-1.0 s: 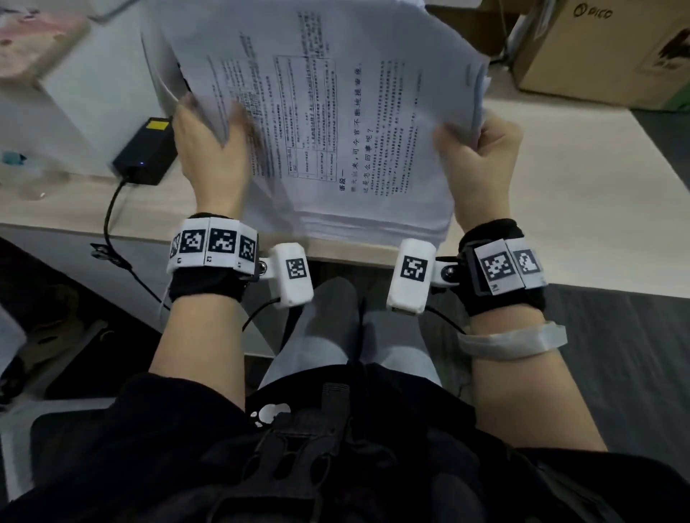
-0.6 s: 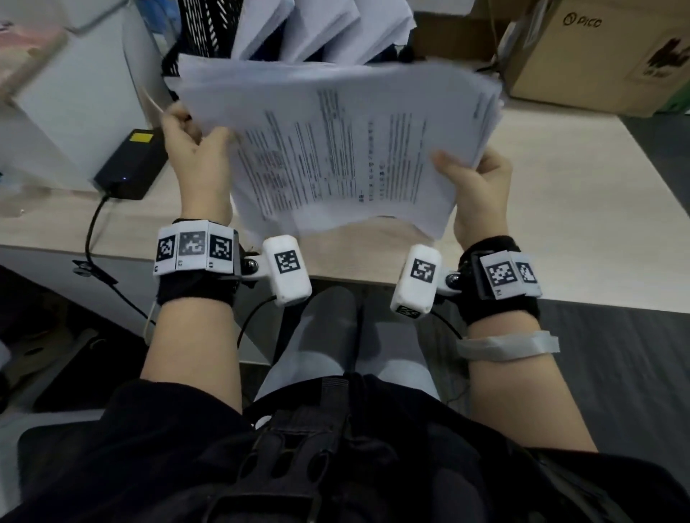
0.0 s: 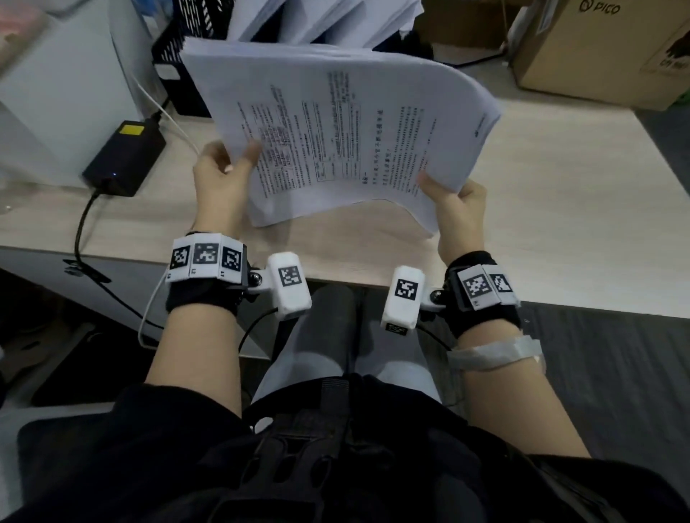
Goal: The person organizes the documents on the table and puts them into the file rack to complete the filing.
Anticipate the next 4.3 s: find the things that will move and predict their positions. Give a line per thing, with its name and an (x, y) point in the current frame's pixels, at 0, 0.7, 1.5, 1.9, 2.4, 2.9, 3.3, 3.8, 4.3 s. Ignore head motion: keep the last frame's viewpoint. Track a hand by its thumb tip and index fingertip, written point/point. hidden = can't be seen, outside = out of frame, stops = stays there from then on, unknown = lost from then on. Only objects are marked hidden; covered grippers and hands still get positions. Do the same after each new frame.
stack of printed white documents: (340, 129) (347, 111) (291, 53) (211, 1) outside outside outside outside outside
left hand: (259, 140)/(247, 134) (281, 171)/(262, 154) (204, 81)/(171, 68) (240, 70)/(235, 69) outside (140, 8)/outside outside (179, 16)/(170, 3) (219, 35)/(201, 9)
right hand: (417, 178)/(416, 183) (413, 179)/(420, 166) (361, 133)/(368, 124) (296, 84)/(299, 75) (339, 65)/(353, 56) (352, 79)/(362, 67) stops

